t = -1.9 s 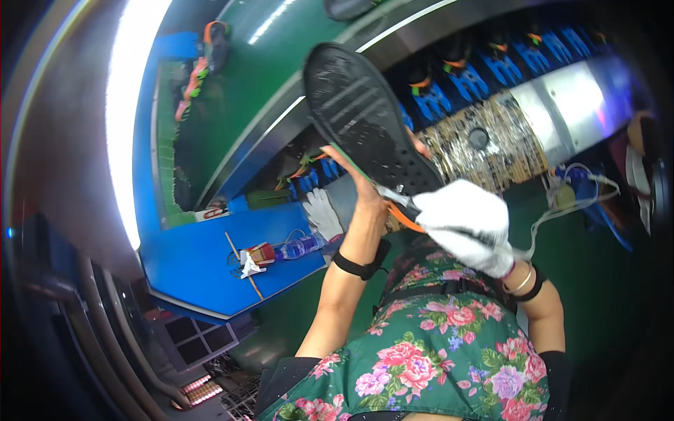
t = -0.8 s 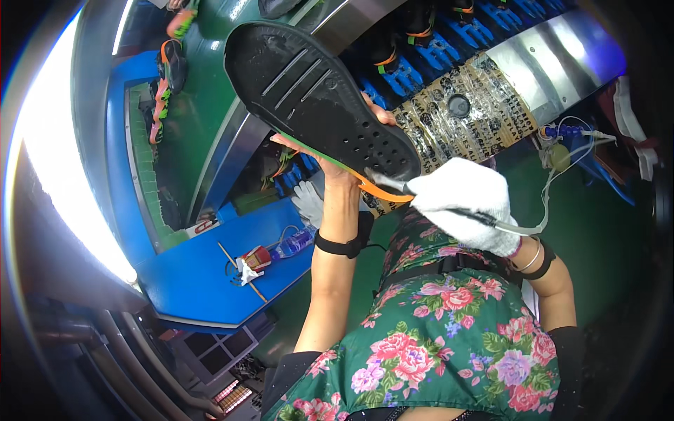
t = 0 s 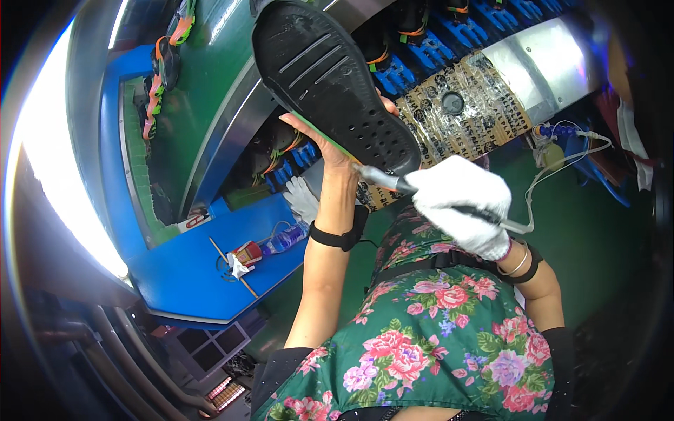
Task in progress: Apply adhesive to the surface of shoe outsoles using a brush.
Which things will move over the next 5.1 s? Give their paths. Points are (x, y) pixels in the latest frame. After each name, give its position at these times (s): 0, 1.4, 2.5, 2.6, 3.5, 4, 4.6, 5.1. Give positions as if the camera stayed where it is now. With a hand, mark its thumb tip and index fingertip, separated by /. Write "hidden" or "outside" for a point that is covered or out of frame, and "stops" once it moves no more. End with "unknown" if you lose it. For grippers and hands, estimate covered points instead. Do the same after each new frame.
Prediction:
glue brush with feed tube: (400, 184) (388, 221) (409, 165) (404, 164) (369, 144) (377, 140) (378, 173) (387, 200)
black outsole with orange and green trim: (335, 95) (409, 130) (393, 146) (388, 146) (388, 129) (353, 124) (332, 119) (334, 115)
left hand: (271, 128)/(363, 85) (350, 93)/(410, 109) (339, 170)/(395, 143) (343, 167)/(398, 140) (355, 157)/(404, 134) (322, 141)/(382, 102) (304, 131)/(372, 85) (294, 137)/(358, 83)
right hand: (425, 205)/(421, 196) (418, 229)/(396, 227) (428, 184)/(422, 175) (426, 183)/(420, 174) (404, 184)/(378, 168) (404, 179)/(388, 157) (409, 193)/(398, 186) (412, 221)/(402, 216)

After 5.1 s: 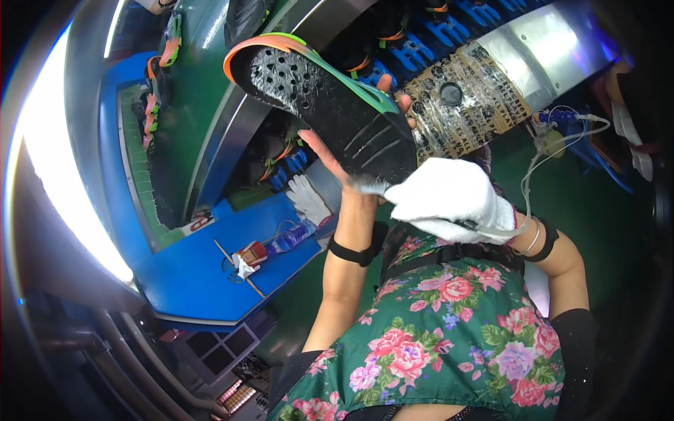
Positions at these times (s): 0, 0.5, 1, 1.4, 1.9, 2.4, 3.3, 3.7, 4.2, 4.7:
glue brush with feed tube: (388, 192) (394, 184) (395, 210) (395, 141) (420, 122) (428, 148) (452, 125) (379, 151) (339, 103) (341, 167)
black outsole with orange and green trim: (332, 111) (353, 113) (389, 104) (382, 113) (206, 197) hidden hidden hidden hidden hidden
black outsole with orange and green trim: (234, 10) (234, 10) (234, 10) (234, 10) (234, 10) (296, 88) (372, 202) (398, 191) (380, 164) (363, 148)
left hand: (293, 134)/(353, 78) (299, 126)/(381, 91) (323, 113)/(395, 96) (331, 126)/(385, 104) (185, 225)/(197, 174) (196, 135)/(197, 122) (314, 141)/(331, 136) (348, 181)/(417, 161) (333, 172)/(387, 132) (328, 172)/(383, 133)
right hand: (414, 211)/(404, 206) (421, 209)/(408, 202) (423, 227)/(405, 227) (419, 147)/(405, 141) (442, 125)/(434, 107) (441, 146)/(434, 133) (469, 119)/(455, 100) (400, 155)/(386, 134) (376, 148)/(343, 132) (379, 187)/(355, 177)

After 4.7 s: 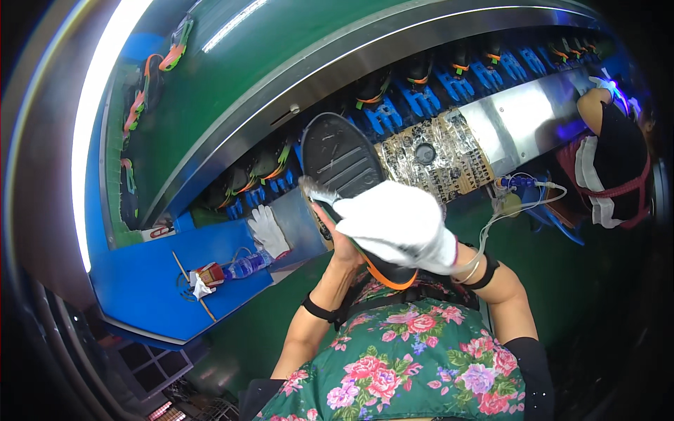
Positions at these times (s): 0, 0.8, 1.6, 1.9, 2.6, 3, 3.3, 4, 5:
glue brush with feed tube: (338, 203) (363, 189) (365, 212) (368, 216) (380, 226) (376, 233) (386, 223) (385, 231) (385, 219)
black outsole with orange and green trim: (353, 189) (348, 184) (331, 163) (323, 160) (316, 158) (322, 152) (326, 151) (337, 148) (359, 140)
left hand: (311, 206)/(364, 179) (298, 191)/(351, 165) (275, 173)/(358, 150) (258, 177)/(347, 150) (243, 185)/(341, 147) (246, 178)/(342, 138) (253, 171)/(345, 138) (261, 164)/(358, 148) (275, 133)/(372, 118)
right hand: (368, 227)/(351, 214) (386, 224)/(370, 209) (386, 242)/(371, 236) (388, 243)/(377, 237) (396, 242)/(393, 236) (395, 254)/(389, 244) (402, 239)/(400, 233) (402, 246)/(400, 240) (403, 237)/(400, 228)

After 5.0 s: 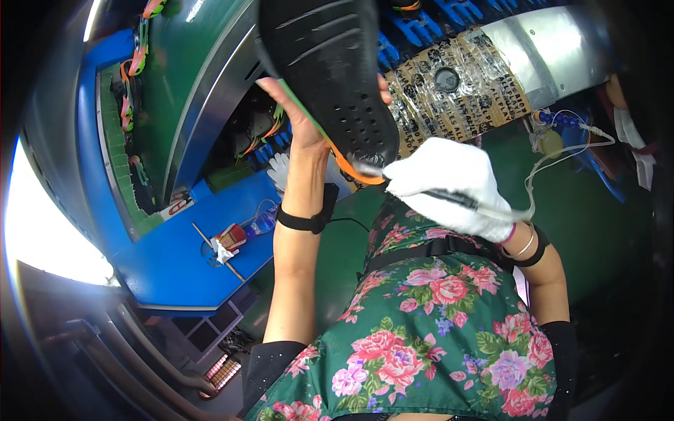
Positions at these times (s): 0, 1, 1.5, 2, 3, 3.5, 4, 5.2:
glue brush with feed tube: (385, 173) (408, 125) (412, 137) (413, 73) (361, 130) (367, 149) (383, 170) (399, 121)
black outsole with orange and green trim: (335, 79) (374, 124) (371, 110) (405, 119) (353, 88) (318, 80) (307, 84) (388, 76)
left hand: (241, 94)/(357, 47) (335, 109)/(378, 101) (313, 131)/(366, 102) (353, 133)/(427, 108) (316, 117)/(377, 76) (283, 113)/(366, 47) (271, 113)/(333, 45) (332, 89)/(392, 70)
right hand: (411, 193)/(404, 183) (428, 142)/(423, 124) (426, 176)/(416, 157) (449, 139)/(420, 110) (397, 156)/(382, 150) (400, 185)/(380, 180) (410, 198)/(401, 193) (429, 134)/(419, 126)

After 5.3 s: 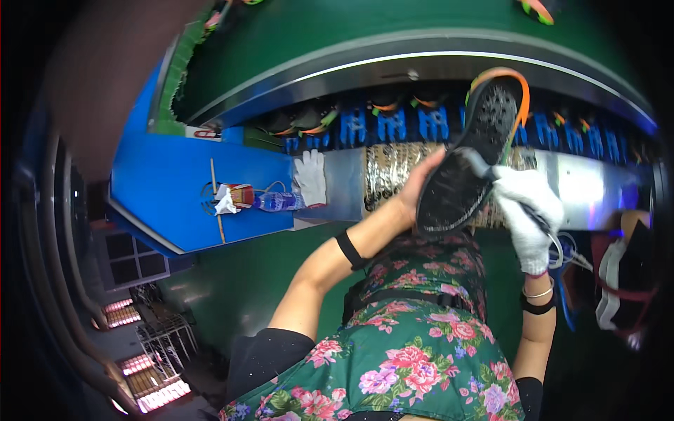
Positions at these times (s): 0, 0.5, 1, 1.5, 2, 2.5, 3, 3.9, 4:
glue brush with feed tube: (491, 174) (494, 180) (482, 211) (498, 218) (520, 214) (468, 199) (449, 147) (425, 188) (439, 177)
black outsole with orange and green trim: (474, 154) (245, 113) hidden hidden hidden hidden hidden hidden hidden
black outsole with orange and green trim: (539, 9) hidden hidden hidden (427, 108) (442, 206) (432, 202) (411, 175) (410, 180)
left hand: (436, 141)/(473, 153) (204, 101)/(241, 63) (331, 27)/(346, 19) (484, 6)/outside (435, 121)/(421, 101) (396, 181)/(454, 190) (388, 181)/(448, 178) (371, 169)/(427, 167) (371, 166)/(427, 164)
right hand: (501, 195)/(500, 185) (509, 188)/(510, 176) (493, 214)/(489, 201) (508, 225)/(509, 215) (528, 222)/(529, 207) (476, 217)/(482, 201) (447, 197)/(442, 180) (436, 226)/(435, 207) (445, 220)/(445, 200)

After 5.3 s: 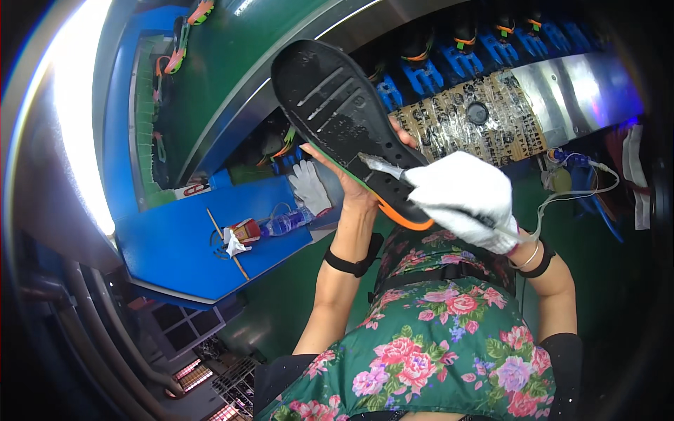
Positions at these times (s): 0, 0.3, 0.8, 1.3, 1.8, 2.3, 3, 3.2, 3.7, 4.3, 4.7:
glue brush with feed tube: (405, 176) (410, 180) (416, 195) (408, 183) (422, 179) (418, 191) (425, 199) (428, 193) (453, 135) (457, 149) (444, 84)
black outsole with orange and green trim: (351, 135) (339, 128) (333, 120) (345, 108) (340, 107) (351, 102) (415, 113) (430, 115) (418, 139) (422, 131) (443, 146)
left hand: (297, 151)/(382, 112) (284, 156)/(368, 102) (275, 151)/(379, 110) (282, 135)/(369, 85) (277, 137)/(380, 95) (282, 123)/(376, 74) (345, 84)/(433, 85) (367, 81)/(441, 97) (393, 128)/(426, 125) (366, 157)/(419, 131) (403, 152)/(453, 139)
right hand: (428, 212)/(416, 206) (429, 206)/(425, 198) (434, 205)/(430, 193) (431, 213)/(418, 204) (440, 192)/(435, 181) (440, 208)/(439, 202) (448, 227)/(435, 220) (454, 224)/(436, 216) (467, 157)/(463, 141) (472, 176)/(469, 165) (459, 140)/(442, 121)

